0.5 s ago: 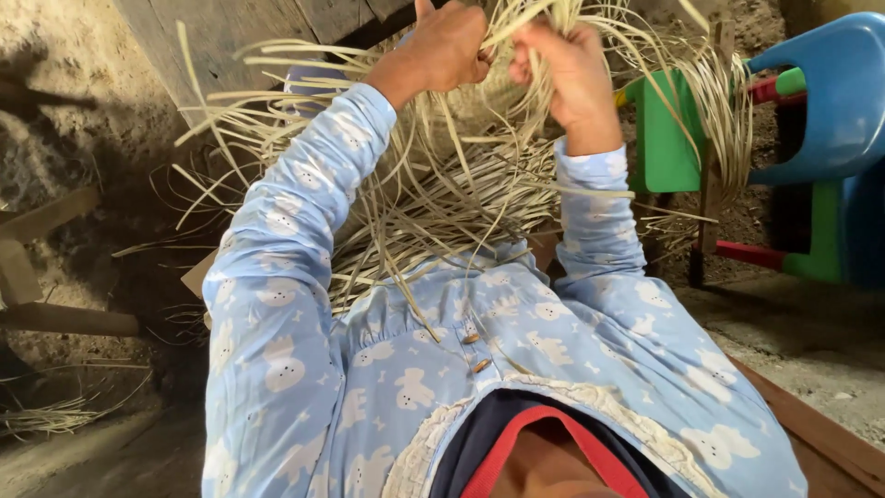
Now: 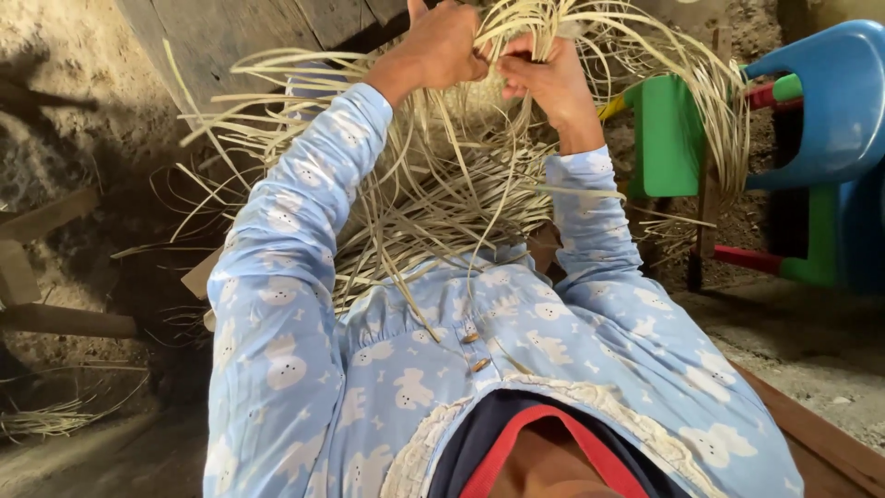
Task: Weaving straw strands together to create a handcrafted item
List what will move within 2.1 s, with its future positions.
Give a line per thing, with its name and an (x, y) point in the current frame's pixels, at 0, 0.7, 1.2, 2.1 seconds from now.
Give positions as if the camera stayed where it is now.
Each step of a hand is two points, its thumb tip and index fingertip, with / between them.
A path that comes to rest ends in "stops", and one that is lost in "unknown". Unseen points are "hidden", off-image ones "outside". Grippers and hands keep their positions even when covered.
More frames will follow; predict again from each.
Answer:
left hand: (487, 71)/(465, 56) (491, 65)/(466, 63) (493, 70)/(472, 64) (462, 55)/(481, 72)
right hand: (496, 64)/(497, 62) (486, 86)/(490, 84) (716, 112)/(582, 81) outside/(854, 101)

